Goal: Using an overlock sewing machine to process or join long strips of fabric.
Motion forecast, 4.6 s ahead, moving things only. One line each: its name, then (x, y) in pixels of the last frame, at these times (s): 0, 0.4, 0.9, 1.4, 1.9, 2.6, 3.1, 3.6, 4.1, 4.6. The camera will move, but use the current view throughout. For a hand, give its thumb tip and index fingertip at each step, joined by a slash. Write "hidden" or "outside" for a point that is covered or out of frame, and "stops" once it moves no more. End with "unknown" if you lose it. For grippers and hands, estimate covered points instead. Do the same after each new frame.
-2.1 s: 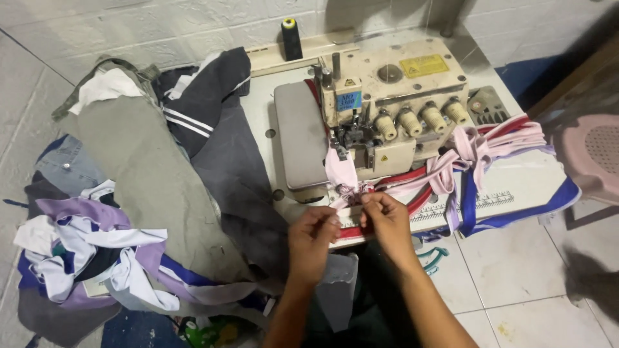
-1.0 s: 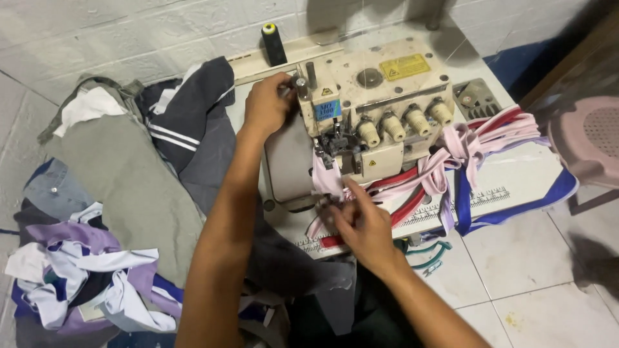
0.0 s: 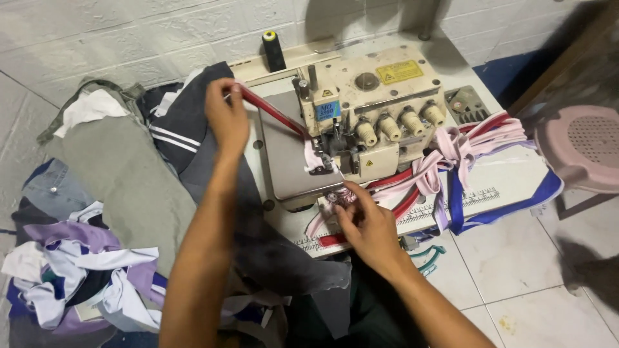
red and pink fabric strip: (266, 106) (235, 129) (257, 213) (347, 286) (362, 262) (319, 200) (289, 212) (340, 253) (276, 195) (312, 237)
left hand: (234, 85)/(233, 83) (192, 119)/(190, 117) (199, 268)/(209, 254) (348, 320)/(346, 324) (360, 304)/(354, 274) (233, 147)/(247, 156) (141, 98)/(153, 98) (296, 174)/(307, 166) (156, 119)/(162, 114) (159, 243)/(157, 226)
right hand: (336, 215)/(341, 188) (343, 223)/(343, 219) (299, 212)/(284, 200) (338, 217)/(334, 222) (376, 180)/(376, 192) (380, 250)/(377, 235) (410, 317)/(416, 331) (374, 269)/(373, 258) (346, 259)/(352, 232) (405, 236)/(400, 230)

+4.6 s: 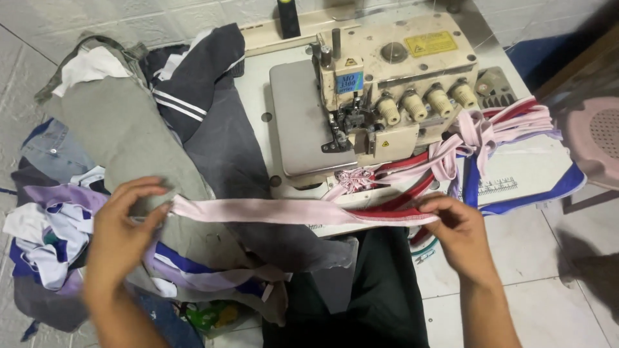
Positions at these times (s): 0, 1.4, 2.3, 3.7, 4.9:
red and pink fabric strip: (329, 213) (344, 187) (330, 176) (355, 166) (351, 170)
left hand: (170, 209)/(168, 192) (323, 172)/(330, 173) (307, 149)/(299, 151) (315, 80)/(317, 67) (300, 158)/(294, 152)
right hand: (424, 218)/(420, 211) (372, 229)/(383, 200) (384, 225)/(383, 219) (376, 206)/(374, 222) (363, 210)/(358, 223)

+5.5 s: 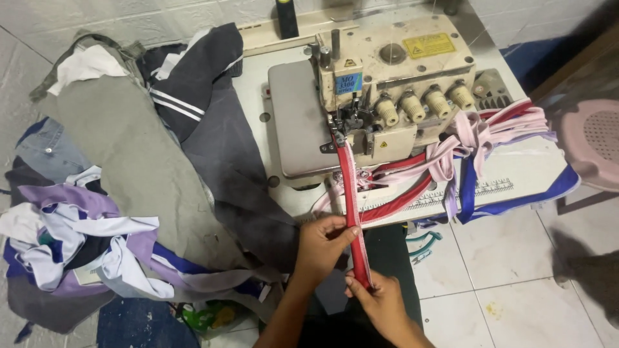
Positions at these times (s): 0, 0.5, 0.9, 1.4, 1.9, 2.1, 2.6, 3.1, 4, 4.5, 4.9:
red and pink fabric strip: (349, 184) (346, 180) (346, 178) (346, 174) (343, 167) (343, 166) (343, 174) (345, 170) (346, 168) (345, 167) (342, 162)
left hand: (359, 230)/(357, 229) (359, 243)/(361, 241) (361, 247)/(361, 252) (360, 239)/(362, 239) (356, 237)/(355, 224) (352, 236)/(339, 215) (348, 247)/(353, 250) (353, 256)/(345, 244) (363, 278)/(369, 274) (362, 276)/(367, 264) (348, 272)/(351, 271)
right hand: (348, 280)/(346, 280) (359, 231)/(346, 220) (350, 227)/(344, 228) (349, 211)/(345, 218) (345, 180)/(338, 182) (344, 174)/(338, 178) (343, 216)/(340, 209) (352, 228)/(361, 226) (351, 260)/(353, 254) (355, 259)/(348, 261) (354, 234)/(347, 238)

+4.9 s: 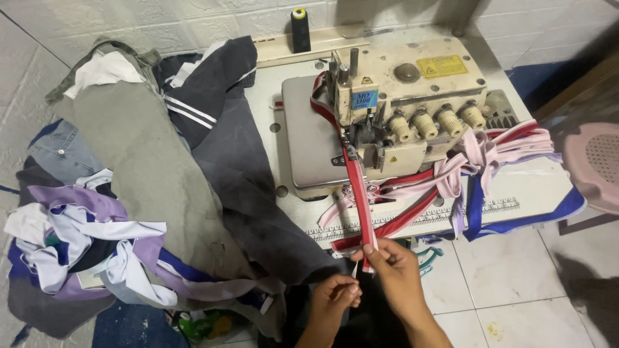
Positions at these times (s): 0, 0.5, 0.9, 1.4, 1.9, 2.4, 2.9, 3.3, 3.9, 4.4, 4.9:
red and pink fabric strip: (353, 174) (347, 148) (341, 137) (336, 129) (335, 134) (337, 131) (330, 117) (319, 102) (313, 94) (265, 137) (328, 243)
left hand: (355, 285)/(358, 284) (350, 285)/(354, 285) (349, 289)/(352, 288) (355, 211)/(356, 201) (362, 209)/(361, 209) (353, 209)/(354, 206) (347, 209)/(349, 205) (332, 162)/(334, 161) (309, 81)/(310, 75) (239, 141)/(237, 141) (329, 280)/(334, 269)
right hand: (365, 247)/(357, 250) (356, 221)/(348, 228) (351, 199)/(345, 207) (362, 205)/(353, 218) (358, 210)/(352, 220) (366, 206)/(361, 218) (362, 187)/(353, 198) (366, 180)/(359, 190) (373, 204)/(370, 203) (358, 206)/(353, 201) (399, 199)/(401, 214)

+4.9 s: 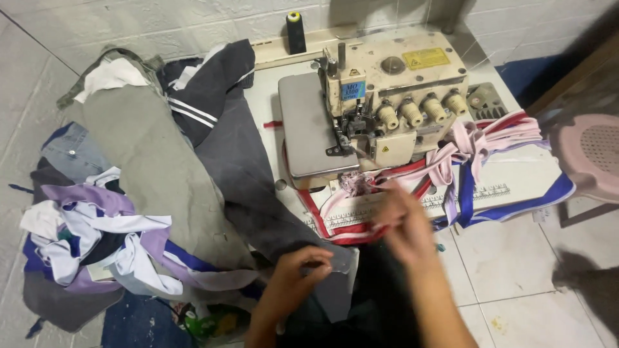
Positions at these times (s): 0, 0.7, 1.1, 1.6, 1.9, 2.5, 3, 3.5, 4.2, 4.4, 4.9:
red and pink fabric strip: (327, 235) (335, 232) (406, 252) (480, 117) stops
lavender fabric strip with white ends: (154, 244) (154, 244) (154, 244) (154, 244) (154, 244) (190, 200) (296, 273) (300, 256) (331, 263) (336, 280) (346, 268)
left hand: (328, 266)/(332, 256) (351, 264)/(360, 264) (293, 235)/(300, 226) (322, 213)/(300, 167) (192, 200)/(152, 183) (222, 188)/(210, 174) (314, 217)/(312, 193) (287, 201)/(280, 180) (377, 201)/(379, 198) (365, 193)/(366, 193) (372, 203)/(394, 187)
right hand: (392, 187)/(394, 201) (390, 321)/(376, 305) (549, 252)/(546, 252) unknown

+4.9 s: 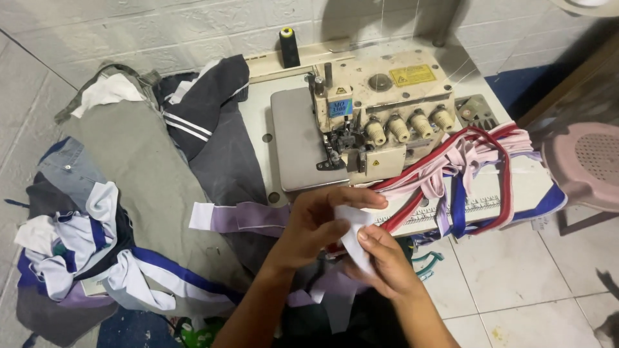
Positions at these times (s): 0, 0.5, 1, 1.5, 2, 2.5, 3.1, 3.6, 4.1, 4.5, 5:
lavender fabric strip with white ends: (329, 288) (340, 284) (344, 267) (345, 259) (345, 257) (351, 257) (353, 256) (350, 259) (348, 262) stops
left hand: (351, 224)/(375, 206) (343, 197)/(352, 192) (332, 173)/(334, 168) (334, 172)/(327, 167) (327, 164)/(322, 162) (327, 164)/(324, 160) (326, 164)/(324, 161) (321, 154)/(323, 152) (311, 137)/(312, 133) (328, 170)/(326, 157) (325, 168)/(320, 147)
right hand: (360, 236)/(355, 242) (345, 263)/(345, 223) (355, 264)/(351, 271) (361, 269)/(358, 275) (361, 262)/(357, 269) (353, 261)/(348, 245) (356, 260)/(346, 269) (352, 263)/(342, 275) (350, 264)/(339, 274) (357, 274)/(350, 286) (356, 280)/(351, 292)

